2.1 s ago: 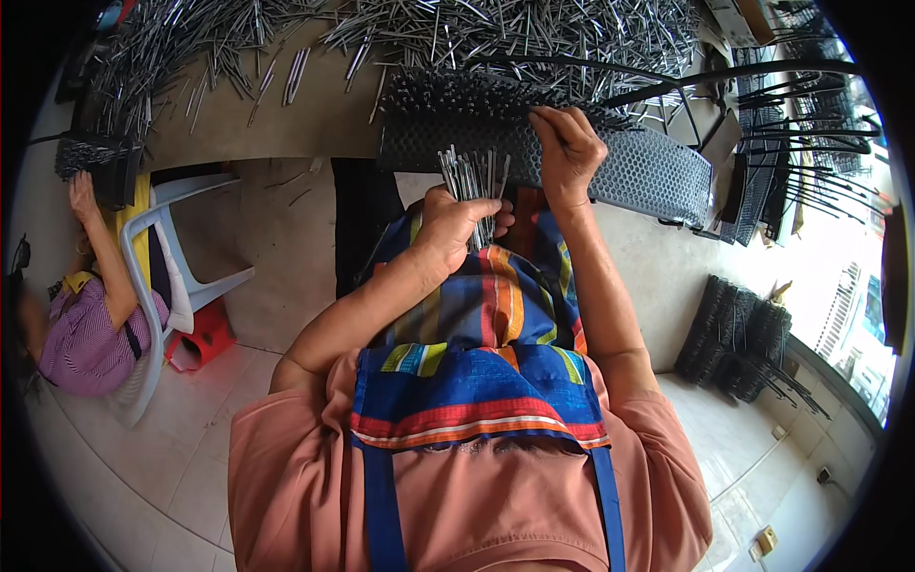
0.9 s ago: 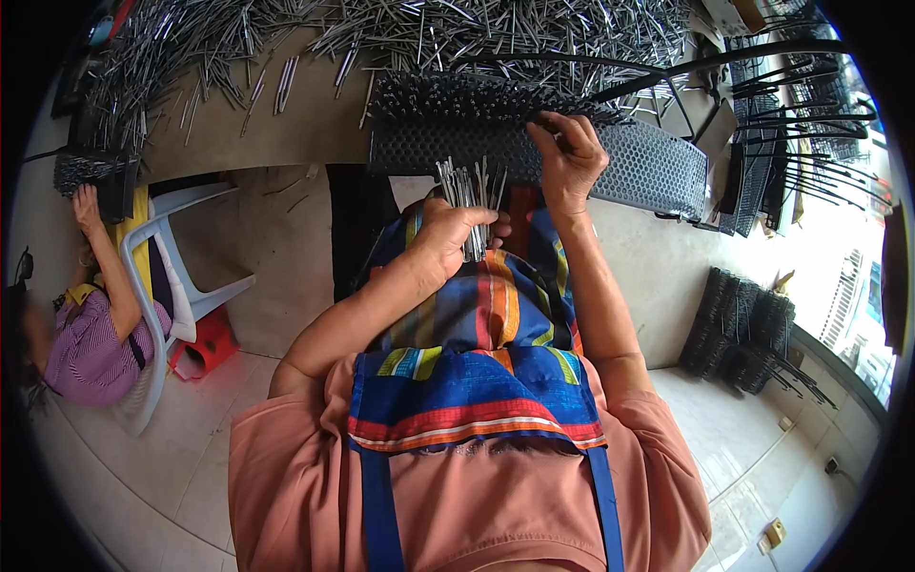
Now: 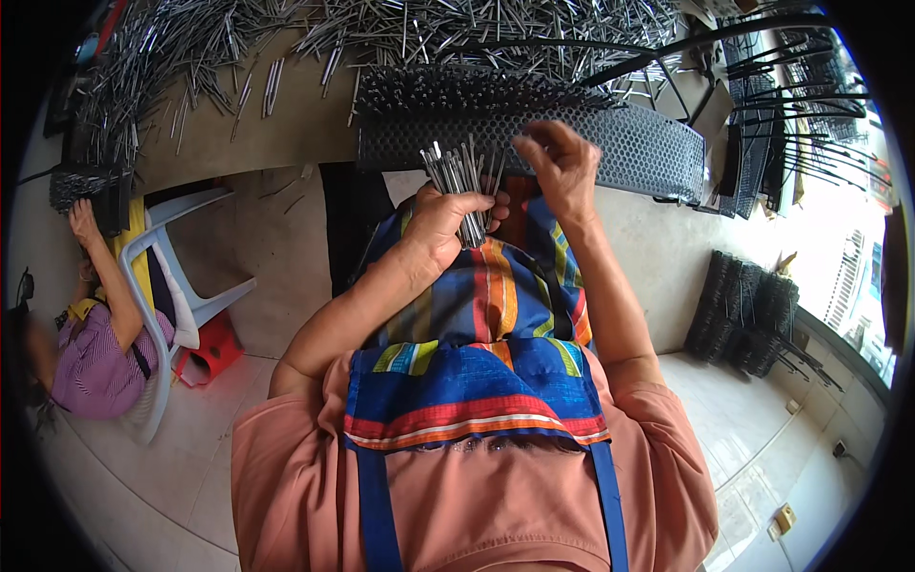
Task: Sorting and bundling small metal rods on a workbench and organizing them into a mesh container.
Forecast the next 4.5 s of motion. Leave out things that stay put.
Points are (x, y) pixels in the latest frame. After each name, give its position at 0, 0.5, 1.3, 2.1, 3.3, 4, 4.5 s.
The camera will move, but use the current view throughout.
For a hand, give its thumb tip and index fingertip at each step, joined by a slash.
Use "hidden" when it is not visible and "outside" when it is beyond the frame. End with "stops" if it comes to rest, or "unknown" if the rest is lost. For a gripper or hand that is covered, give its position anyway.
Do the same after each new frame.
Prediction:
bundle of thin metal rods: (463, 189) (461, 194) (460, 190) (441, 200) (440, 192) (379, 214) (370, 197)
left hand: (489, 198)/(493, 184) (482, 194)/(485, 187) (482, 194)/(484, 182) (463, 209)/(467, 191) (467, 197)/(472, 183) (402, 219)/(403, 209) (393, 200)/(397, 185)
right hand: (531, 134)/(535, 116) (572, 109)/(577, 104) (541, 114)/(545, 102) (539, 111)/(543, 106) (466, 166)/(467, 167) (392, 117)/(393, 107) (384, 113)/(380, 102)

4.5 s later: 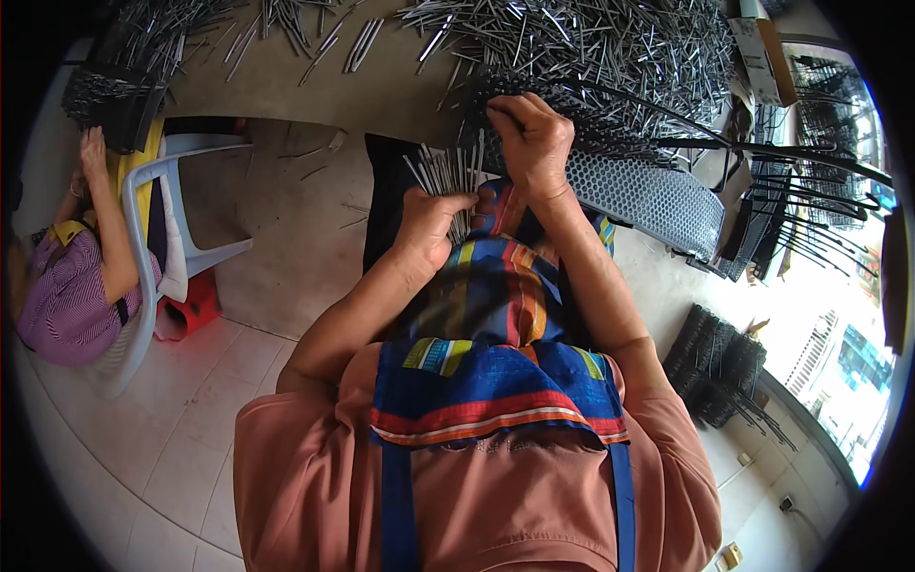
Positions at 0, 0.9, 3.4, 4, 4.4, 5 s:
bundle of thin metal rods: (452, 187) (459, 186) (471, 187) (478, 187) (484, 215) (484, 209)
left hand: (476, 197)/(481, 184) (480, 190)/(486, 181) (493, 192)/(497, 181) (499, 190)/(506, 180) (508, 224)/(514, 211) (505, 224)/(511, 214)
right hand: (498, 113)/(499, 102) (533, 109)/(538, 103) (533, 123)/(536, 115) (526, 125)/(540, 126) (545, 152)/(547, 153) (550, 132)/(556, 126)

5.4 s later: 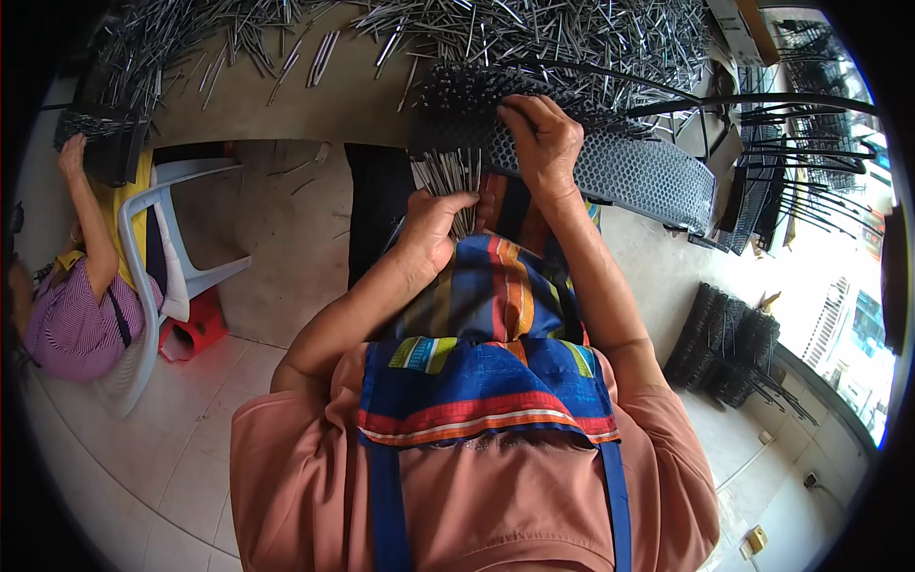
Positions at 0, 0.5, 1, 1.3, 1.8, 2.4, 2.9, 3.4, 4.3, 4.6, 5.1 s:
bundle of thin metal rods: (453, 187) (455, 185) (447, 185) (444, 187) (439, 189) (438, 191) (437, 190) (434, 187) (442, 191) stops
left hand: (476, 196)/(481, 188) (478, 194)/(480, 184) (469, 192)/(472, 182) (465, 196)/(468, 184) (460, 196)/(463, 185) (462, 200)/(465, 188) (460, 199)/(462, 186) (457, 195)/(461, 184) (462, 199)/(466, 190) (467, 203)/(472, 194) (471, 197)/(475, 185)
right hand: (505, 110)/(509, 101) (481, 101)/(492, 102) (508, 115)/(509, 104) (507, 111)/(504, 100) (513, 107)/(508, 95) (494, 122)/(496, 111) (492, 117)/(499, 111) (492, 119)/(497, 110) (505, 116)/(508, 110) (514, 107)/(515, 104) (493, 164)/(494, 163)

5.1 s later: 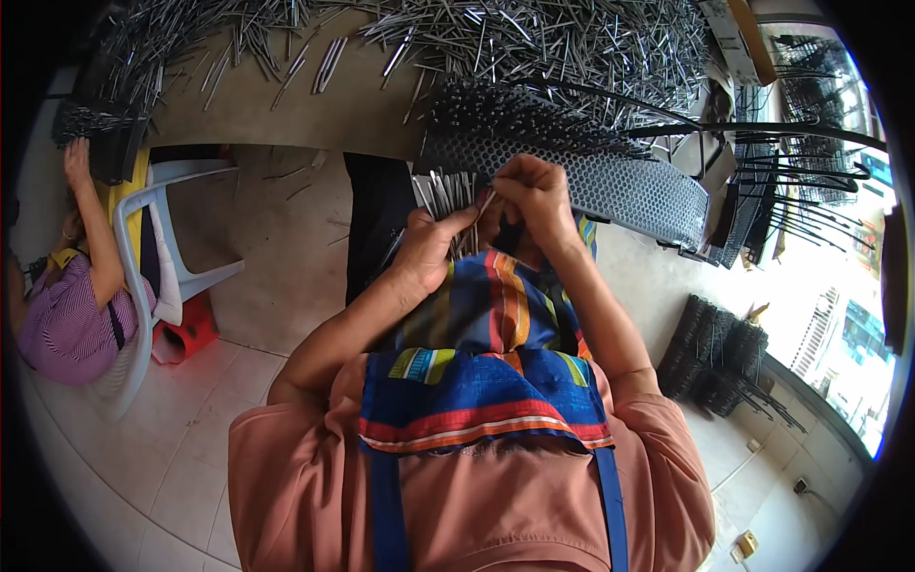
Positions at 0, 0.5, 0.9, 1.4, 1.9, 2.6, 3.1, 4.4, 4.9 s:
bundle of thin metal rods: (452, 209) (457, 236) (451, 215) (446, 219) (448, 216) (452, 203) (455, 204) (468, 199) (466, 205)
left hand: (474, 213)/(478, 202) (476, 251)/(482, 235) (474, 226)/(477, 211) (470, 233)/(475, 220) (468, 228)/(474, 216) (475, 214)/(478, 198) (478, 216)/(482, 198) (495, 209)/(498, 194) (492, 216)/(496, 198)
right hand: (497, 181)/(498, 180) (495, 135)/(498, 130) (501, 129)/(504, 126) (497, 138)/(500, 137) (493, 138)/(497, 136) (513, 147)/(519, 135) (500, 137)/(508, 131) (524, 149)/(531, 143) (509, 136)/(513, 131)

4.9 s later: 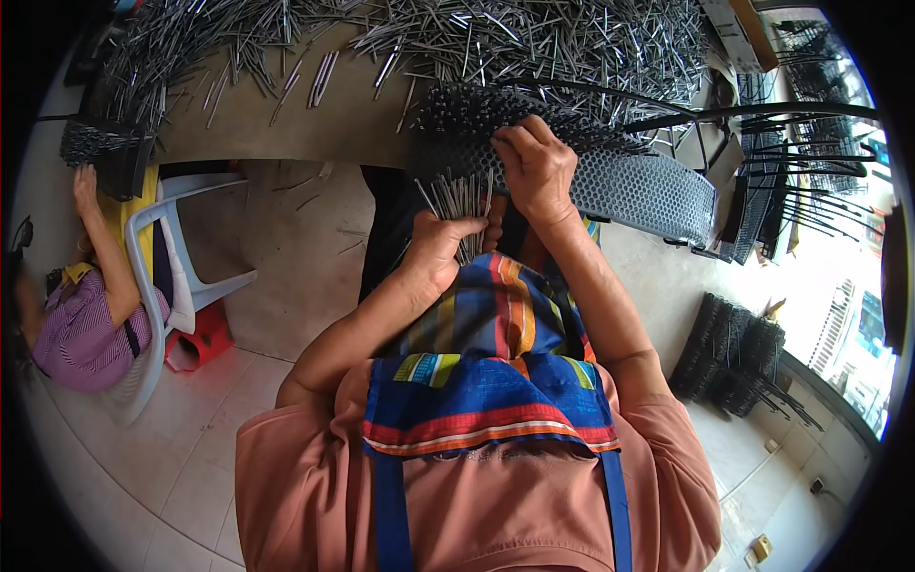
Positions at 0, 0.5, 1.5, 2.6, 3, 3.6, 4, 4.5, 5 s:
bundle of thin metal rods: (460, 210) (465, 218) (472, 207) (478, 215) (483, 213) (474, 225) (477, 237) (474, 218) (434, 222)
left hand: (486, 220)/(490, 202) (491, 221)/(496, 209) (494, 215)/(500, 201) (498, 226)/(505, 207) (504, 223)/(510, 208) (495, 232)/(502, 218) (494, 248)/(500, 236) (495, 228)/(497, 213) (455, 221)/(459, 211)
right hand: (499, 139)/(502, 134) (513, 182)/(513, 181) (523, 140)/(528, 133) (553, 149)/(557, 143) (543, 151)/(545, 140) (586, 152)/(586, 152) (570, 153)/(575, 148) (561, 160)/(565, 153) (499, 161)/(501, 159)

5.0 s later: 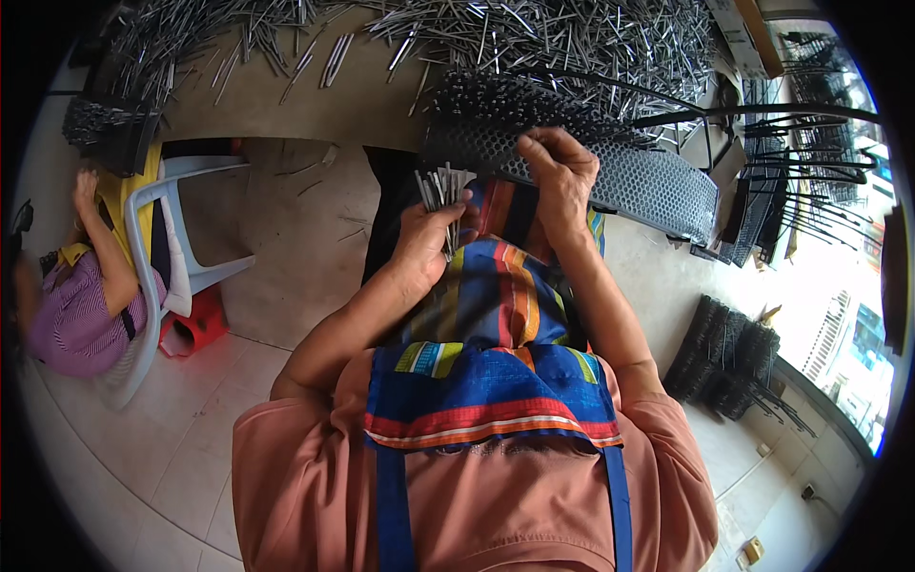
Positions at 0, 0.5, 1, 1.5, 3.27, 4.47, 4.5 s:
bundle of thin metal rods: (445, 204) (425, 196) (426, 190) (424, 189) (433, 188) stops
left hand: (466, 205)/(470, 195) (442, 199)/(443, 186) (445, 190)/(448, 179) (445, 189)/(447, 177) (453, 191)/(455, 180) (467, 187)/(470, 181) (461, 186)/(464, 182)
right hand: (514, 146)/(516, 144) (465, 116)/(467, 107) (450, 116)/(452, 107) (452, 118)/(454, 109) (475, 125)/(478, 115) (489, 152)/(491, 153) (496, 144)/(497, 145)

